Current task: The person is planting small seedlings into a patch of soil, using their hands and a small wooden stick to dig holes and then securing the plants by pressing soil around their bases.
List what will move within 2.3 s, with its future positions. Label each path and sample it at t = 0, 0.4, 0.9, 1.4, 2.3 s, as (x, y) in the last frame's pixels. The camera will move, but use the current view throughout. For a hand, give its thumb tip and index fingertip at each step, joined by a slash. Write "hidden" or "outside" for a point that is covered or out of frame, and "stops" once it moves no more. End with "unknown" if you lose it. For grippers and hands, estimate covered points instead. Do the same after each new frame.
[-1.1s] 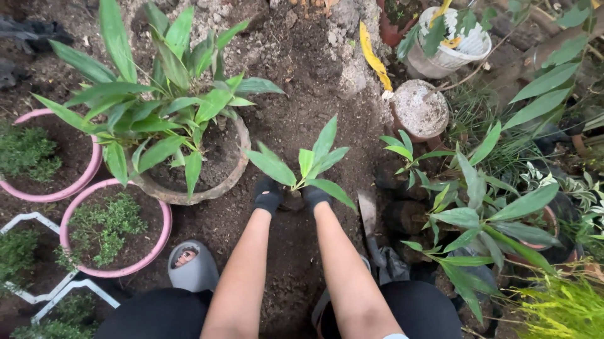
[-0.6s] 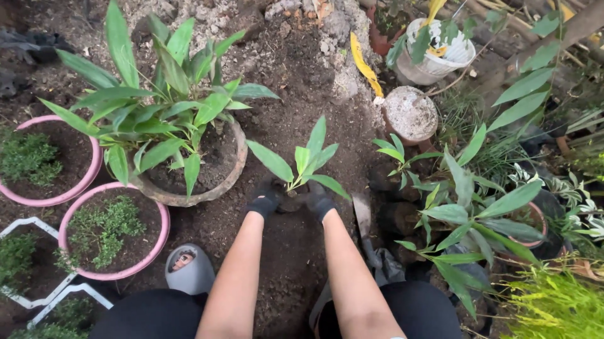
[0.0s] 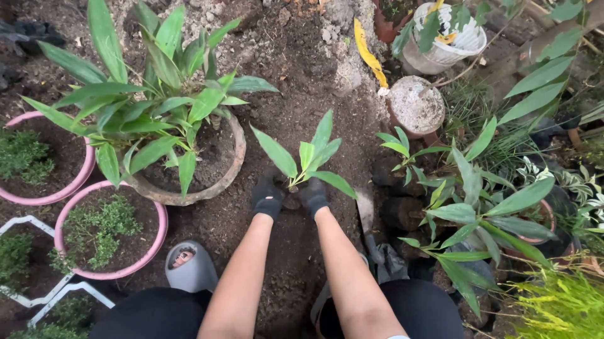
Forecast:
left hand: (282, 187)/(280, 180) (285, 186)/(270, 171) (284, 190)/(275, 179) (279, 175)/(267, 172) (255, 208)/(246, 194)
right hand: (295, 189)/(299, 186) (286, 193)/(296, 185) (287, 197)/(299, 177) (294, 171)/(301, 170) (298, 196)/(309, 191)

